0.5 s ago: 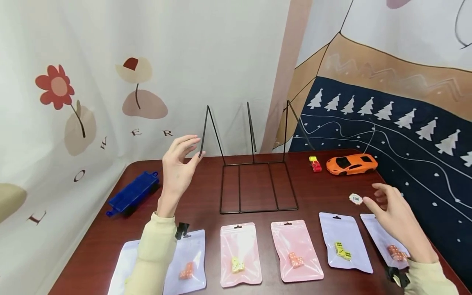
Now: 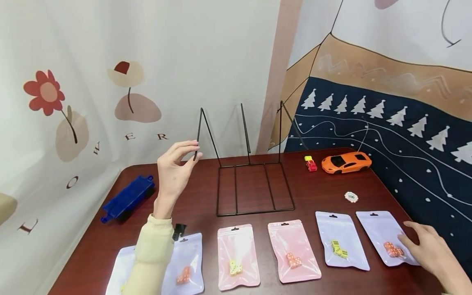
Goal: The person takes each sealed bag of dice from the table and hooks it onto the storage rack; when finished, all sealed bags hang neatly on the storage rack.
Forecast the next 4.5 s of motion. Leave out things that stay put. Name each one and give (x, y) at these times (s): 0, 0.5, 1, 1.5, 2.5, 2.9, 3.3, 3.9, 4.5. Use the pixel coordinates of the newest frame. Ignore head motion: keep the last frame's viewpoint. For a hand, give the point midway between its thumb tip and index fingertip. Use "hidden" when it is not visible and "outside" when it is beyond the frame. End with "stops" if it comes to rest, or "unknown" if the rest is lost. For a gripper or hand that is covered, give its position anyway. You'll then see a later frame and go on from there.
purple bag of orange dice: (386, 238) (388, 239) (390, 240) (387, 239) (383, 221) (362, 201) (340, 188) (318, 180) (308, 172)
right hand: (397, 230) (404, 244) (411, 247) (401, 249) (399, 230) (378, 212) (355, 200) (333, 192) (322, 186)

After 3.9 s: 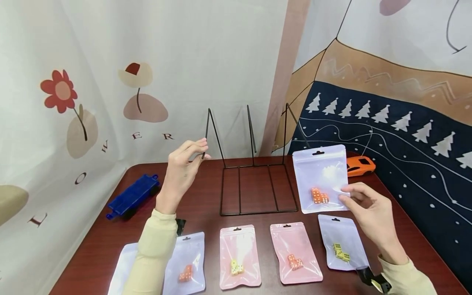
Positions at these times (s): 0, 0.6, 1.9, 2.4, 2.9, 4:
purple bag of orange dice: (322, 179) (312, 173) (297, 146) (292, 137) (291, 129) (286, 124)
right hand: (337, 194) (325, 187) (307, 158) (300, 149) (295, 139) (314, 150)

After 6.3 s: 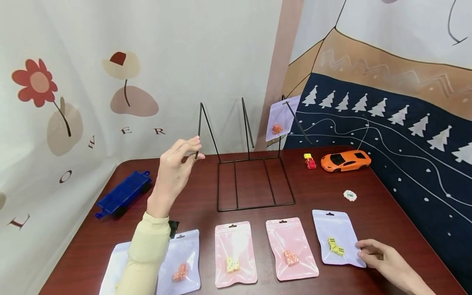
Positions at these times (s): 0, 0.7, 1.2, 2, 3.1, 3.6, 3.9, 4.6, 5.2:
purple bag of yellow dice: (338, 238) (337, 235) (334, 216) (322, 185) (312, 173) (308, 165) (305, 160) (299, 148) (293, 137)
right hand: (352, 251) (350, 245) (347, 227) (336, 200) (325, 187) (319, 179) (315, 172) (307, 159) (300, 148)

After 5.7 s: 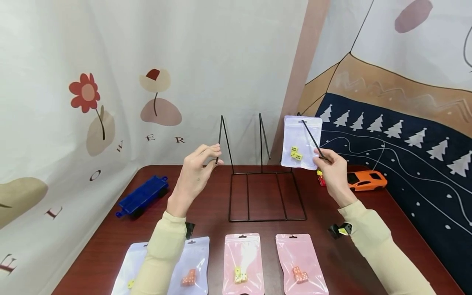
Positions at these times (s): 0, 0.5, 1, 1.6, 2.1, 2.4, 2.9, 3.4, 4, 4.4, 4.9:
pink bag of orange dice: (301, 265) (301, 265) (301, 265) (301, 265) (301, 265) (301, 265) (301, 265) (300, 264) (306, 248) (299, 232) (293, 209)
right hand: (308, 154) (309, 156) (312, 176) (309, 218) (316, 246) (317, 260) (314, 268) (309, 269) (311, 252) (307, 236) (301, 215)

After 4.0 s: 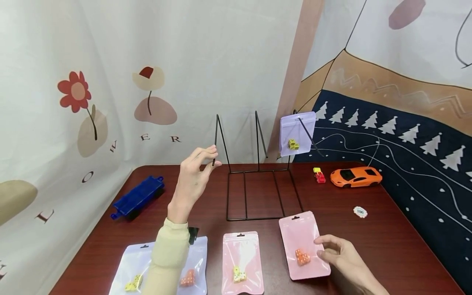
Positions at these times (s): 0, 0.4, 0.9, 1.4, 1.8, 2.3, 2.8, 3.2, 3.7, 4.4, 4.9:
pink bag of orange dice: (304, 246) (297, 230) (290, 207) (282, 197) (276, 190) (270, 186) (267, 181) (267, 178) (266, 172) (265, 165) (264, 158)
right hand: (309, 249) (305, 234) (299, 213) (293, 204) (286, 197) (280, 192) (276, 186) (276, 184) (274, 178) (272, 170) (271, 164)

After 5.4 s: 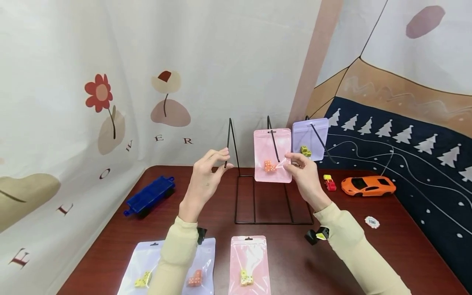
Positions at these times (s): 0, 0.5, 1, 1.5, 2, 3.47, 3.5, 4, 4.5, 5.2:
pink bag of orange dice: (273, 156) (271, 149) (268, 144) stops
right hand: (278, 160) (276, 154) (272, 148) (277, 150) (283, 163) (266, 238) (265, 240) (261, 262) (257, 275) (261, 270)

